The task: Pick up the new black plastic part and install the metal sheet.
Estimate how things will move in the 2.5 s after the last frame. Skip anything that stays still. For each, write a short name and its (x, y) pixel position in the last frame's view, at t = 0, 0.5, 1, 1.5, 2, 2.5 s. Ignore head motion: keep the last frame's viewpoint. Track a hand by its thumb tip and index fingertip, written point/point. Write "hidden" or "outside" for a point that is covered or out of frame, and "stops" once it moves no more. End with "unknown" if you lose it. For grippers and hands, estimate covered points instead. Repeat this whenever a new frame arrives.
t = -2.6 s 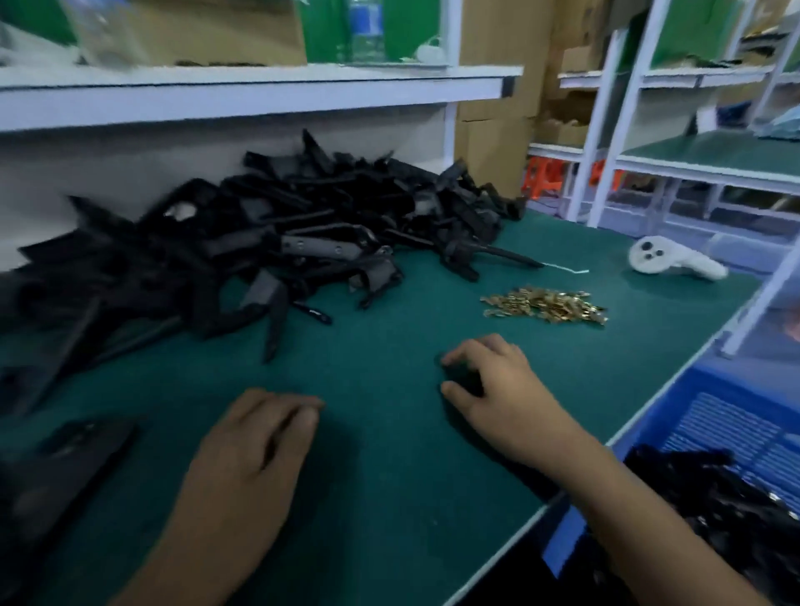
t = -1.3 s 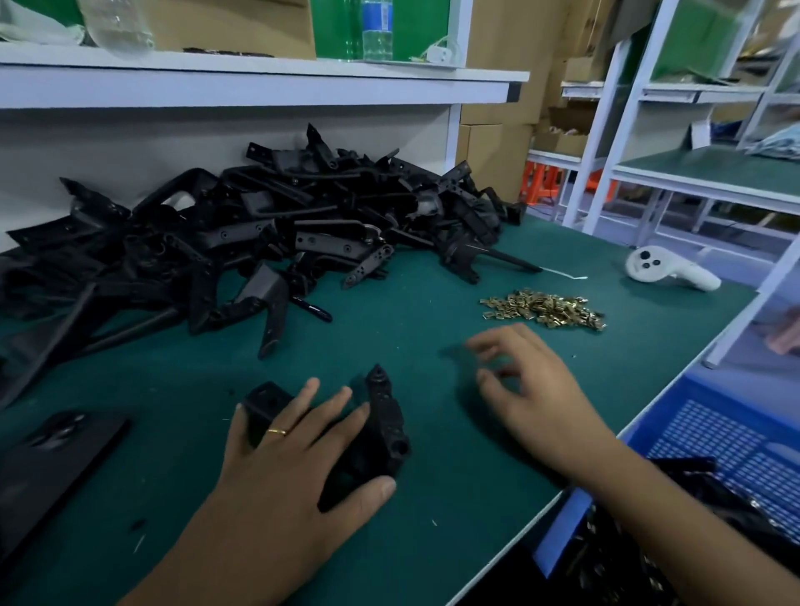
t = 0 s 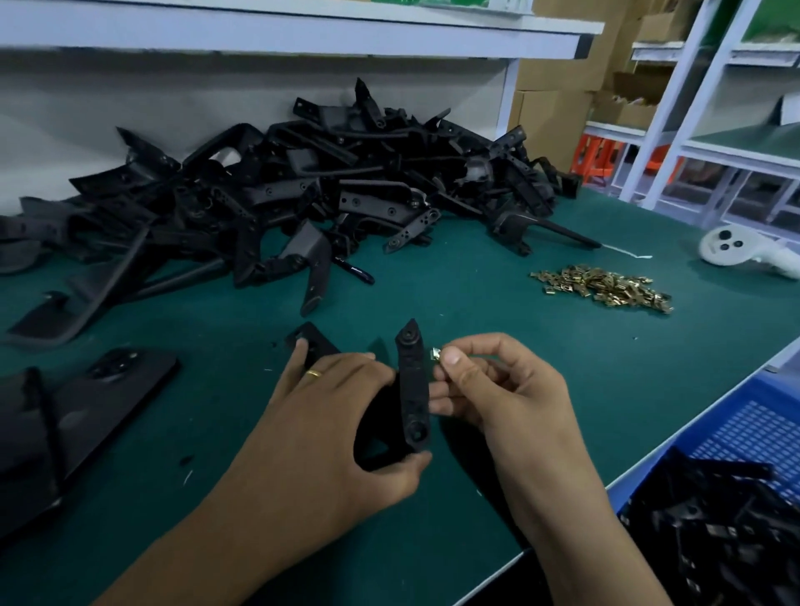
black plastic bracket: (394, 400) (389, 402) (389, 394) (399, 395) (392, 393) (380, 386)
small brass clip: (436, 355) (423, 356) (405, 351) (407, 353) (407, 353) (400, 346)
small brass clip: hidden hidden hidden hidden (484, 380) (484, 363)
left hand: (431, 463)/(408, 392) (435, 452)/(409, 396) (435, 443)/(410, 388) (433, 452)/(404, 376) (435, 443)/(400, 383) (427, 444)/(393, 374)
right hand: (448, 355)/(445, 362) (445, 362)/(431, 355) (449, 363)/(433, 337) (558, 297)/(546, 286) (483, 389)/(492, 380) (475, 372)/(498, 366)

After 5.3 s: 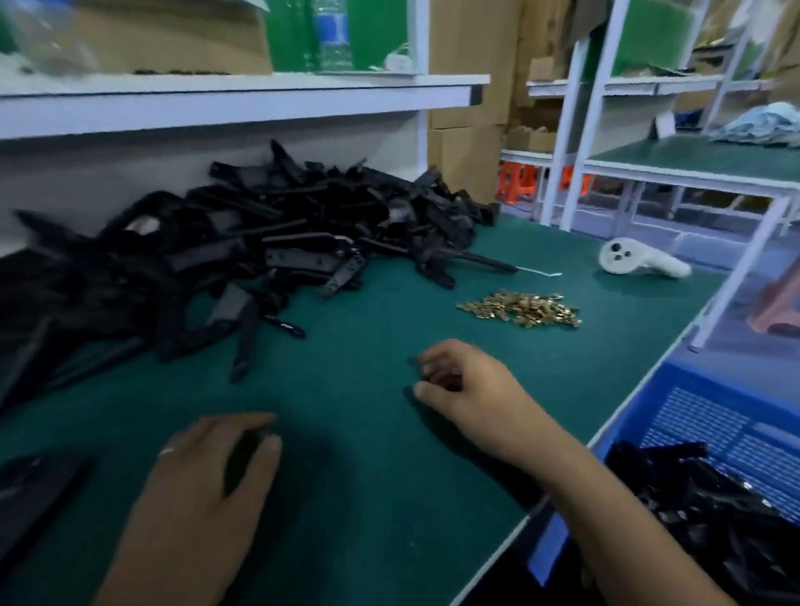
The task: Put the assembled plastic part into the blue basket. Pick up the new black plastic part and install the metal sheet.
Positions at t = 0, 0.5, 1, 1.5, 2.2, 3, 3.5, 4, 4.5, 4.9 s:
black plastic bracket: (312, 265) (304, 265) (348, 321) (339, 445) (316, 448) (314, 447) (315, 443) (313, 444) (244, 443) (242, 441)
pile of brass clips: (521, 309) (521, 309) (521, 309) (521, 309) (521, 309) (489, 307) (452, 307) (368, 374) (355, 421) (355, 421)

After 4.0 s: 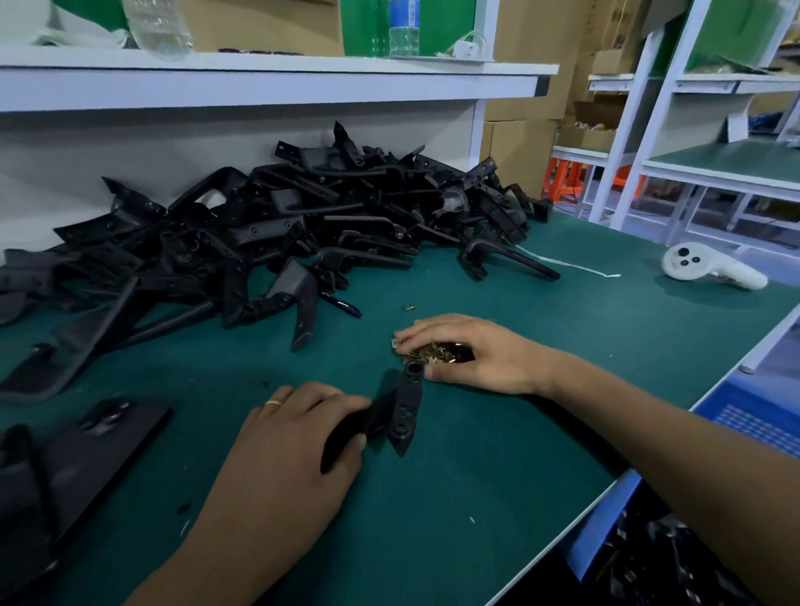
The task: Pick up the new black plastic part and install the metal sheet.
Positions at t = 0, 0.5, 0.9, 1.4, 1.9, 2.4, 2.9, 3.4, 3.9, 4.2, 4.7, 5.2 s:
black plastic bracket: (381, 415) (317, 406) (315, 404) (332, 405) (352, 407) (365, 421) (377, 421) (399, 438) (395, 429) (392, 419) (398, 434) (401, 447)
pile of brass clips: (440, 354) (439, 394) stops
small brass clip: hidden (396, 430) (396, 430) (396, 430) (396, 430) (407, 447) (430, 426) (429, 415) (433, 404) (434, 404) (431, 408) (433, 421)
left hand: (367, 436)/(374, 400) (304, 435)/(295, 401) (298, 430)/(288, 400) (329, 421)/(322, 381) (331, 432)/(343, 365) (344, 444)/(366, 374) (357, 444)/(383, 374) (374, 454)/(402, 385) (371, 452)/(401, 374) (370, 428)/(388, 362) (376, 437)/(401, 373) (382, 447)/(415, 394)
right hand: (423, 370)/(401, 347) (474, 301)/(480, 300) (404, 309)/(381, 311) (481, 322)/(461, 318) (401, 450)/(399, 418) (411, 442)/(417, 444) (433, 422)/(432, 418) (434, 422)/(435, 413) (442, 413)/(444, 404) (446, 413)/(444, 408) (439, 424)/(440, 412) (450, 431)/(459, 420)

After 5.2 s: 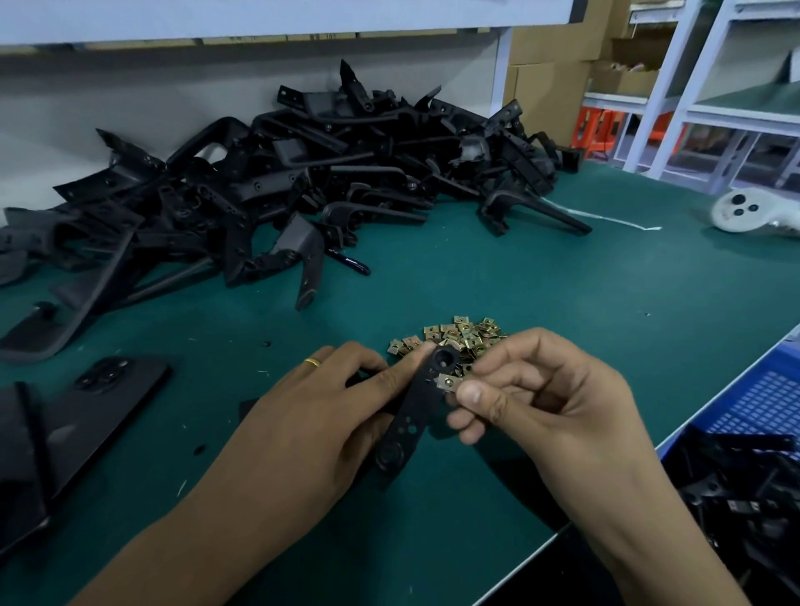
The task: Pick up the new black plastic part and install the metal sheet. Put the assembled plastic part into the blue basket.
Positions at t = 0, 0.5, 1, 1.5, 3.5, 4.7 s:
black plastic bracket: (412, 410) (375, 364) (363, 365) (368, 368) hidden hidden
small brass clip: (446, 382) (394, 326) (377, 339) (383, 340) hidden hidden
small brass clip: hidden hidden (437, 389) (422, 401) hidden hidden
left hand: (389, 409)/(426, 352) (361, 382)/(385, 318) (337, 386)/(352, 325) (345, 385)/(358, 324) unknown
right hand: (465, 393)/(476, 380) (479, 353)/(487, 363) (440, 399)/(445, 395) (423, 408)/(433, 403) unknown

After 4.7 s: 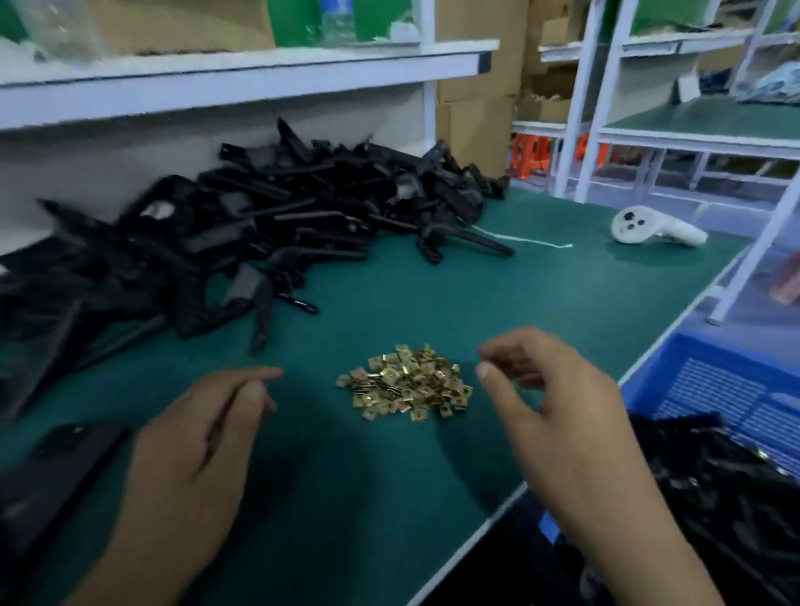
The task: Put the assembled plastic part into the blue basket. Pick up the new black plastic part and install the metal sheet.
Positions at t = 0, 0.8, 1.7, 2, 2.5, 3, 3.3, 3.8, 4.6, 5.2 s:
black plastic bracket: (254, 295) (253, 296) (273, 343) (301, 409) (312, 424) (343, 419) (349, 408) (352, 408) (304, 389) (303, 392)
small brass clip: hidden hidden hidden hidden hidden (358, 386) (362, 382) (361, 383) (297, 357) (288, 364)

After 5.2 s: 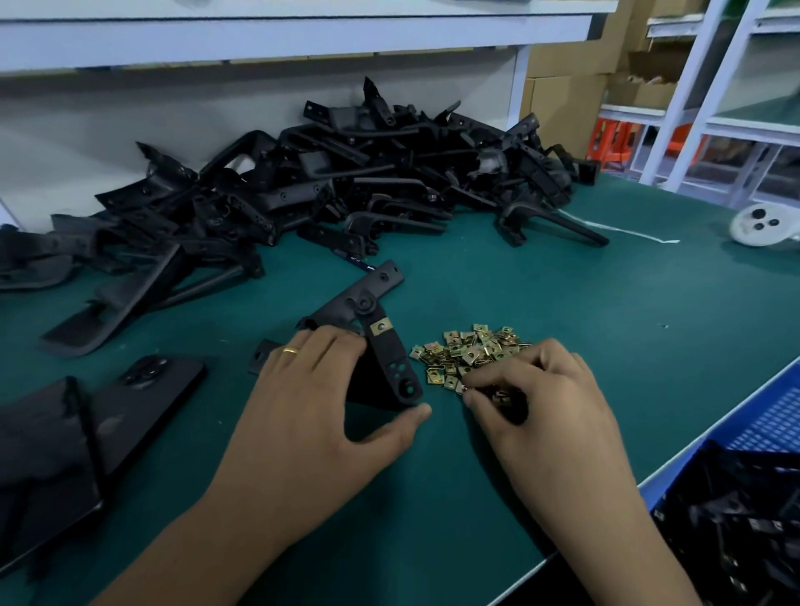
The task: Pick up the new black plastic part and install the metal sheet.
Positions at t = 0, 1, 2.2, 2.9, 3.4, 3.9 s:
black plastic bracket: (380, 360) (412, 375) (414, 370) (422, 365) hidden hidden
small brass clip: (381, 326) (421, 349) (421, 340) (430, 350) hidden hidden
left hand: (424, 405)/(379, 366) (426, 434)/(395, 363) (441, 426)/(395, 375) (429, 427)/(391, 363) unknown
right hand: (465, 400)/(468, 389) (454, 390)/(470, 386) (462, 370)/(502, 375) (417, 391)/(444, 385) unknown

